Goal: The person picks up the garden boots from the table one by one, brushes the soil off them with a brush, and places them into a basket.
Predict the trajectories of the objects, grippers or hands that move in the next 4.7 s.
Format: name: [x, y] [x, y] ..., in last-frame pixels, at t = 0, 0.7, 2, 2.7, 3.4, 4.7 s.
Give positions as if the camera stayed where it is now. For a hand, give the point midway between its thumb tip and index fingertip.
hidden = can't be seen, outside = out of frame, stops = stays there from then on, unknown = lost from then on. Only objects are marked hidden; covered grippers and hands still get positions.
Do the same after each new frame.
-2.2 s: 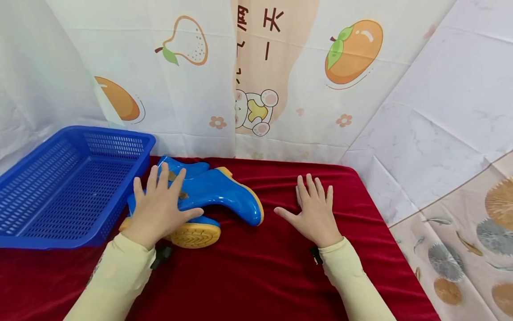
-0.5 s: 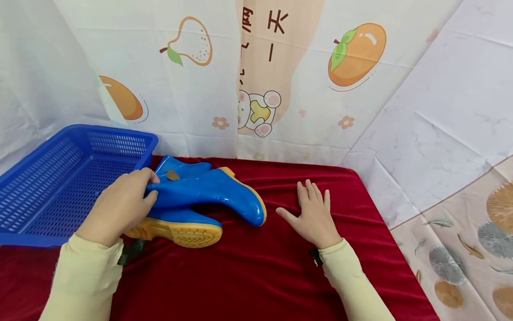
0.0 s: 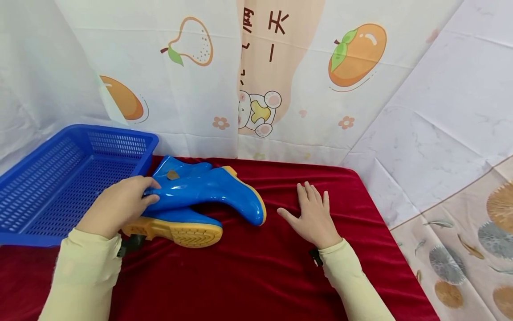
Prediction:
blue rubber boot with yellow sole: [208, 189] [210, 188] [218, 181] [215, 178] [214, 182] [221, 174]
left hand: [154, 197] [152, 192] [174, 173] [165, 163] [164, 175] [169, 170]

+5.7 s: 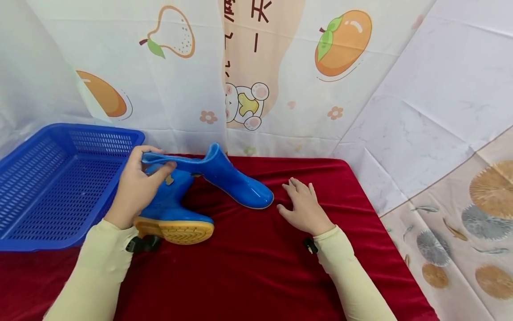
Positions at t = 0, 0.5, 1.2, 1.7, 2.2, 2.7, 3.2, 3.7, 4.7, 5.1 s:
blue rubber boot with yellow sole: [214, 169] [219, 170] [222, 173] [221, 174] [217, 175] [224, 187] [205, 170] [204, 170] [200, 166] [201, 166]
pink scrub brush: hidden hidden [297, 194] [296, 195] [295, 194] [295, 194] [296, 187] [237, 168] [223, 155] [217, 150]
left hand: [162, 157] [175, 162] [187, 161] [197, 171] [195, 177] [208, 182] [179, 153] [187, 156] [173, 156] [173, 156]
right hand: [280, 197] [281, 196] [295, 204] [298, 216] [301, 213] [300, 212] [301, 201] [246, 180] [231, 165] [228, 162]

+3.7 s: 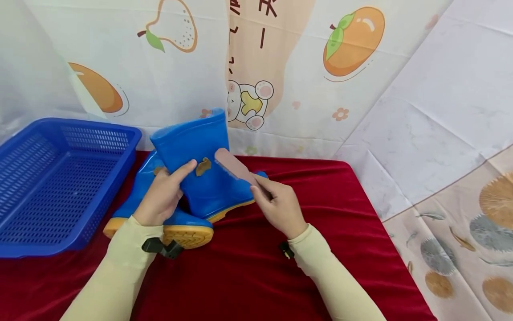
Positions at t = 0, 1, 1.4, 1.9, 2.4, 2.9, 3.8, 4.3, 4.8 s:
pink scrub brush: [240, 170] [225, 157] [220, 152] [220, 150] [205, 134] [224, 161] [226, 168] [232, 170] [225, 172]
left hand: [187, 157] [172, 157] [172, 156] [180, 157] [180, 157] [180, 156] [186, 160] [179, 154] [185, 159]
right hand: [249, 184] [234, 167] [231, 165] [233, 166] [223, 152] [232, 171] [234, 176] [240, 176] [234, 179]

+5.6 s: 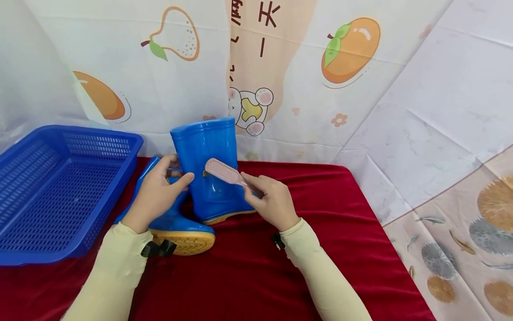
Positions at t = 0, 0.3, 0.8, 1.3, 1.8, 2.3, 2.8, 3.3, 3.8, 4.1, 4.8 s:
blue rubber boot with yellow sole: [212, 174] [215, 174] [210, 173] [211, 173] [203, 169] [211, 170] [203, 166] [213, 170] [204, 170] [211, 170] [215, 171]
pink scrub brush: [232, 177] [224, 177] [231, 180] [229, 181] [235, 179] [230, 178] [237, 177] [232, 177] [238, 177] [238, 178] [254, 166]
left hand: [184, 164] [187, 164] [182, 163] [183, 164] [172, 161] [184, 163] [175, 159] [186, 163] [183, 167] [188, 167] [190, 168]
right hand: [240, 182] [234, 185] [240, 185] [237, 186] [243, 185] [238, 183] [245, 182] [240, 183] [245, 184] [247, 185] [265, 186]

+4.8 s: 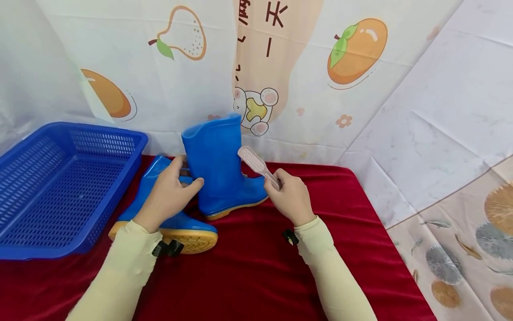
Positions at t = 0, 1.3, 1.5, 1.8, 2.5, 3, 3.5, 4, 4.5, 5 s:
blue rubber boot with yellow sole: [220, 170] [221, 172] [222, 172] [222, 173] [219, 168] [214, 154] [229, 168] [215, 159] [239, 170] [245, 172]
pink scrub brush: [259, 166] [262, 162] [261, 163] [262, 162] [271, 159] [271, 158] [266, 162] [273, 160] [272, 161] [280, 178]
left hand: [195, 166] [197, 166] [198, 168] [200, 174] [201, 170] [203, 165] [212, 181] [201, 166] [248, 193] [221, 163]
right hand: [269, 186] [273, 186] [272, 187] [272, 188] [279, 183] stops

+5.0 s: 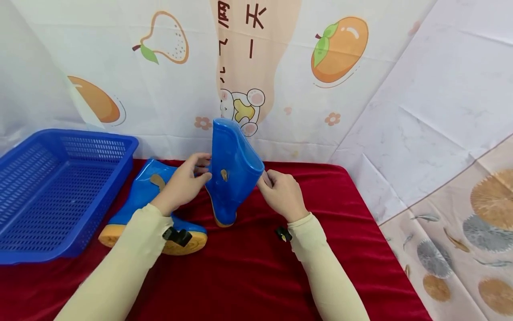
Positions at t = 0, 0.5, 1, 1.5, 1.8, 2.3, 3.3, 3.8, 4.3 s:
blue rubber boot with yellow sole: [232, 172] [235, 173] [241, 165] [239, 172] [239, 173] [234, 173] stops
pink scrub brush: [265, 177] [271, 176] [285, 150] [272, 149] [261, 155] [255, 159] [252, 159] [248, 163] [244, 165]
left hand: [208, 164] [216, 164] [214, 159] [217, 169] [219, 172] [212, 176] [209, 174] [214, 164] [212, 164]
right hand: [264, 182] [269, 182] [288, 171] [278, 173] [268, 179] [263, 183] [256, 168] [253, 170] [250, 173]

